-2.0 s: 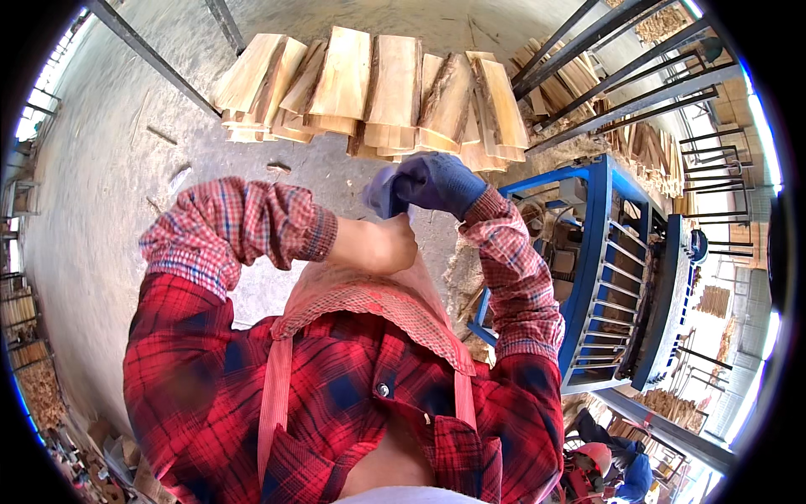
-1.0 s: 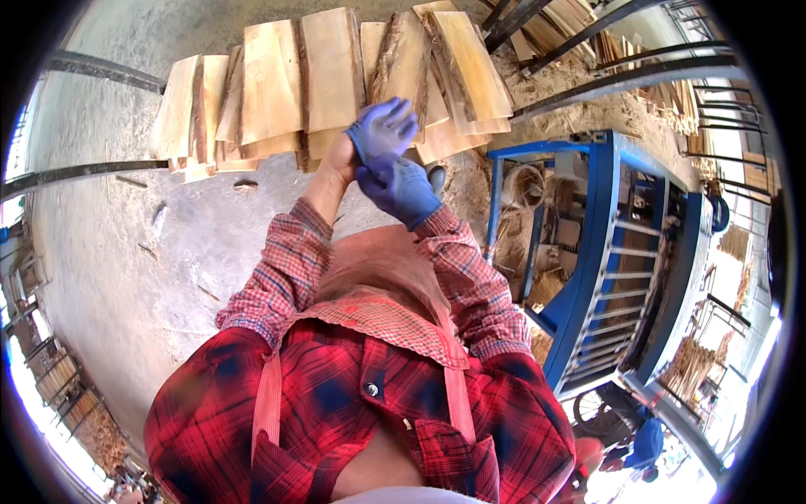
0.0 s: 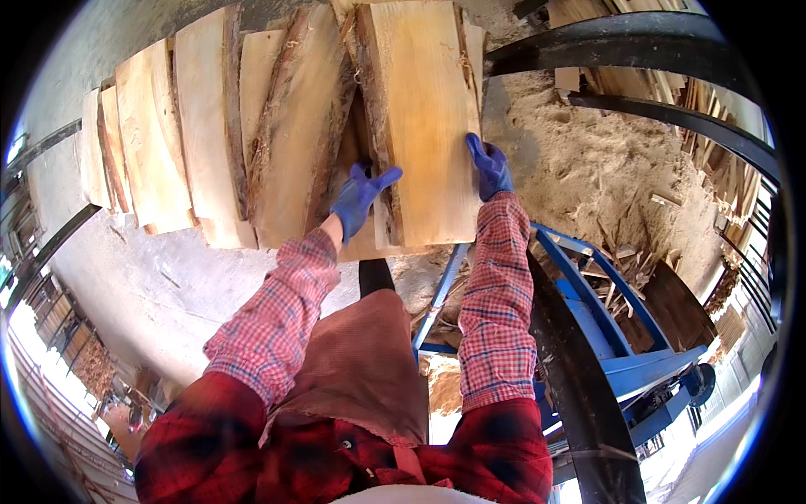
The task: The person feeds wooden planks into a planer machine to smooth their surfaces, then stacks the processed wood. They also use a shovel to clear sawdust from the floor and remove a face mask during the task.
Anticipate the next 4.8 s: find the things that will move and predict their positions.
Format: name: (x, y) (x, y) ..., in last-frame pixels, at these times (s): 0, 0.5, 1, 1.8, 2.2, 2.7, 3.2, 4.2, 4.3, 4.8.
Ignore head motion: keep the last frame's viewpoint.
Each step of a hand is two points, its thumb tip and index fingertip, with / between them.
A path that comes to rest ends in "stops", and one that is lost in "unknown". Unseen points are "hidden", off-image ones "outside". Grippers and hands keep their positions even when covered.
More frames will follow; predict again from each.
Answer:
stack of pale bark-edged planks: (422, 123) (369, 170) (329, 351) outside outside outside stops
rough planks with a wide bark strip: (300, 126) (300, 126) (300, 126) (300, 126) (300, 126) (300, 126) (300, 126) (300, 126) (300, 126) (316, 179)
left hand: (382, 181)/(386, 168) (322, 208)/(332, 195) (306, 370)/(298, 329) outside/(418, 481) outside outside (170, 419)/(171, 400) (272, 318)/(274, 310) (259, 278)/(255, 268) (273, 238)/(255, 225)
right hand: (468, 138)/(471, 148) (432, 182)/(421, 173) (387, 341)/(383, 315) (453, 503)/(471, 482) outside/(595, 490) (598, 476)/(600, 465) (232, 490)/(239, 483) (201, 421)/(206, 417) (228, 359)/(224, 360) (319, 217)/(336, 206)

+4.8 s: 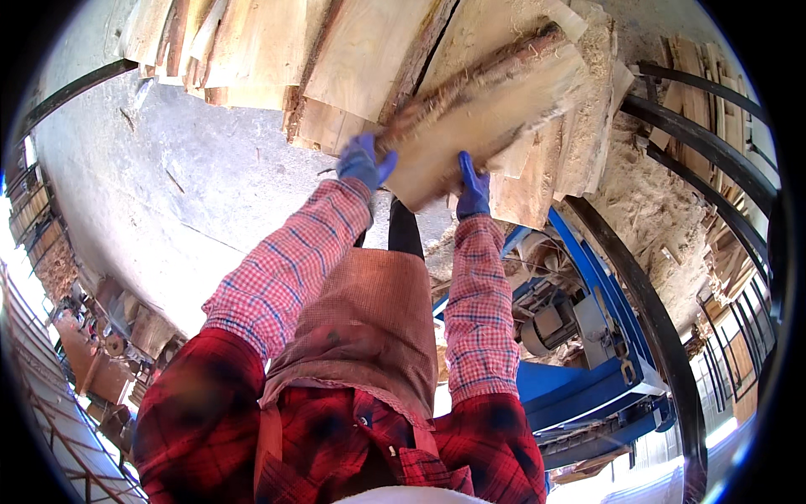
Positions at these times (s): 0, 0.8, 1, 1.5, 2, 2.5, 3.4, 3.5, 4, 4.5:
rough planks with a wide bark strip: (479, 120) (434, 383) (437, 474) outside (549, 482) hidden hidden hidden hidden hidden
long pale bark-edged planks: (264, 44) (264, 44) (264, 44) (264, 44) (264, 44) (264, 44) (267, 5) (271, 2) (228, 10) (214, 47)
left hand: (394, 157)/(369, 135) (399, 331)/(412, 305) (399, 414)/(422, 392) (486, 490)/(510, 480) (467, 413)/(480, 392) (307, 281)/(305, 263) (241, 52)/(222, 49) (242, 50)/(226, 48) (249, 94)/(249, 82) (197, 122)/(208, 108)
right hand: (466, 157)/(471, 153) (446, 378)/(454, 352) (432, 454)/(456, 433) (471, 498)/(480, 495) (546, 461)/(550, 465) (436, 363)/(460, 348) (394, 197)/(400, 184) (389, 177)/(391, 166) (307, 119)/(312, 109) (271, 87)/(308, 76)

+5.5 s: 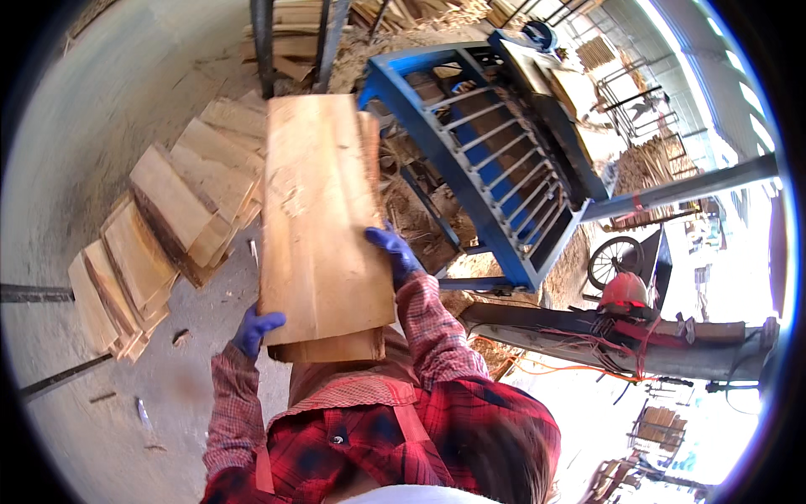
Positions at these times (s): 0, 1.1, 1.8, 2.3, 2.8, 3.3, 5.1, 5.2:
long pale bark-edged planks: (321, 220) (576, 94) hidden hidden hidden hidden (596, 117) (596, 117)
wide yellow-streaked planks: (136, 252) (136, 252) (136, 252) (136, 252) (121, 262) (119, 271) (132, 208) (195, 192)
left hand: (282, 319)/(287, 296) (351, 233)/(344, 234) (214, 318)/(227, 325) (163, 322)/(166, 339) (156, 310)/(169, 317) (155, 308)/(164, 313) (167, 307)/(183, 289) (195, 278)/(216, 259)
right hand: (371, 234)/(364, 226) (555, 110)/(553, 105) (249, 228)/(255, 228) (191, 256)/(201, 264) (188, 254)/(192, 263) (183, 273)/(192, 284) (228, 228)/(226, 233) (287, 213)/(285, 210)

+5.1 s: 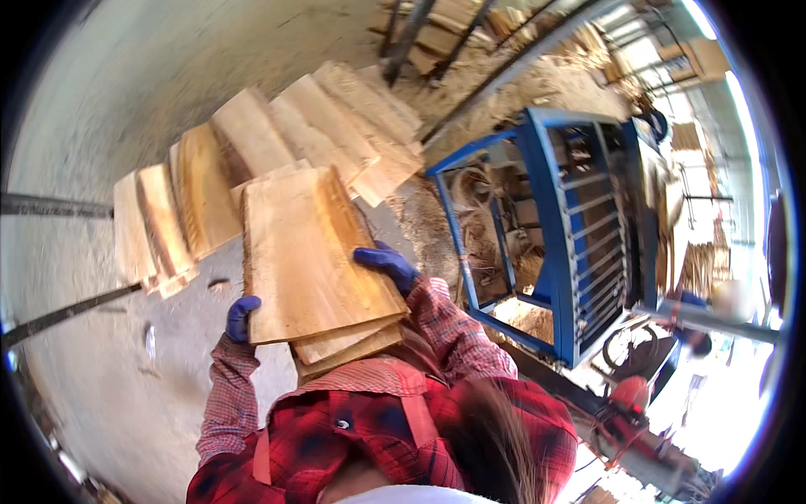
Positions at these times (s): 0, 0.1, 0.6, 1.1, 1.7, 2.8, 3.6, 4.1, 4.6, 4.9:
wide yellow-streaked planks: (312, 258) (418, 280) (605, 195) (602, 162) (635, 237) (632, 219) hidden hidden hidden hidden
pale plank with orange bark edge: hidden hidden hidden hidden (549, 127) (549, 127) (544, 143) (555, 143) (612, 195) (591, 236)
left hand: (257, 299)/(274, 278) (310, 291)/(331, 268) (510, 157)/(514, 158) (537, 133)/(519, 131) (594, 188)/(577, 182) (588, 182)/(584, 173) (524, 150)/(515, 145) (541, 136)/(536, 134) (567, 169)/(565, 179) (584, 163)/(585, 194)
right hand: (364, 252)/(352, 247) (433, 263)/(422, 249) (584, 212)/(576, 200) (564, 197)/(556, 199) (612, 266)/(605, 262) (584, 241)/(601, 244) (558, 190)/(559, 197) (583, 188)/(567, 188) (643, 202)/(640, 194) (621, 280)/(633, 266)

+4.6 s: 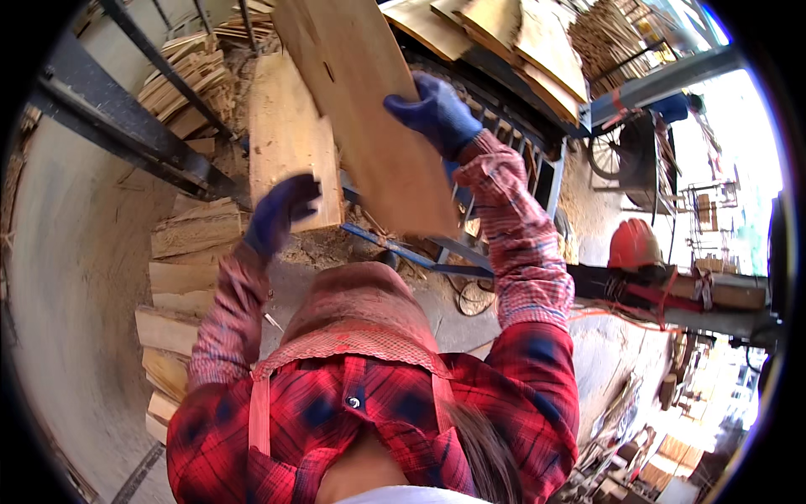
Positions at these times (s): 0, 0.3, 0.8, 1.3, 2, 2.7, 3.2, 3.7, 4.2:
pale plank with orange bark edge: (371, 120) (407, 173) (437, 196) (455, 158) (476, 124) hidden hidden hidden hidden
pale plank with a knot: (290, 139) (290, 139) (290, 139) (290, 139) (290, 139) (269, 155) (332, 107) (392, 194) (438, 149)
left hand: (284, 180)/(307, 173) (292, 150)/(342, 157) (362, 225)/(372, 224) (403, 184)/(394, 167) (357, 142)/(346, 127) (235, 204)/(232, 201) (241, 171)/(273, 162) (322, 243)/(332, 230) (394, 157)/(388, 147)
right hand: (392, 98)/(389, 85) (489, 176)/(489, 149) (448, 261)/(442, 258) (449, 235)/(484, 215) (471, 166)/(494, 152) (322, 137)/(315, 140) (336, 89)/(340, 68) (430, 249)/(433, 242) (444, 201)/(456, 195)

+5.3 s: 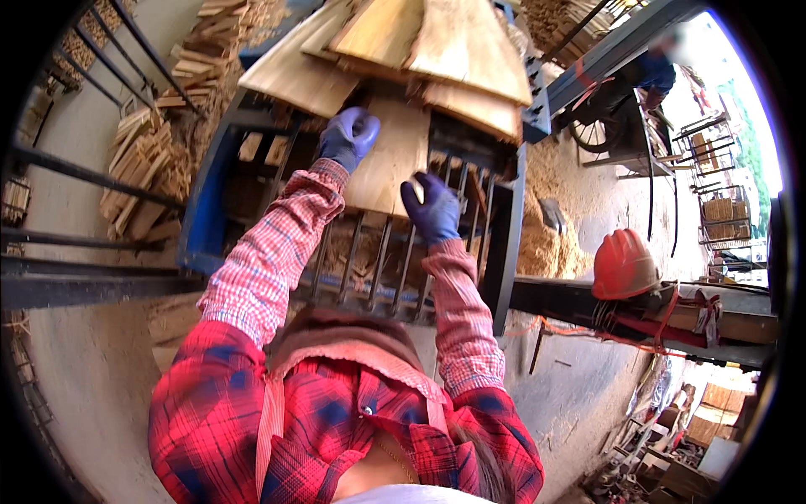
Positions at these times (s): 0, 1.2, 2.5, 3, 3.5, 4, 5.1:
long pale bark-edged planks: (469, 48) (318, 179) (364, 206) (394, 165) (394, 165) hidden hidden
reddish bark-edged plank: (476, 111) (476, 111) (476, 111) (476, 111) (484, 160) (366, 346) (388, 160)
left hand: (376, 123)/(366, 114) (274, 256)/(262, 225) (312, 224)/(302, 218) (390, 106)/(378, 114) (393, 178)/(394, 184) (327, 294)/(322, 270) (368, 157)/(355, 148)
right hand: (405, 191)/(420, 172) (329, 238)/(334, 222) (372, 291)/(396, 246) (474, 160)/(490, 150) (503, 223)/(495, 219) (390, 346)/(389, 329) (375, 226)/(399, 189)

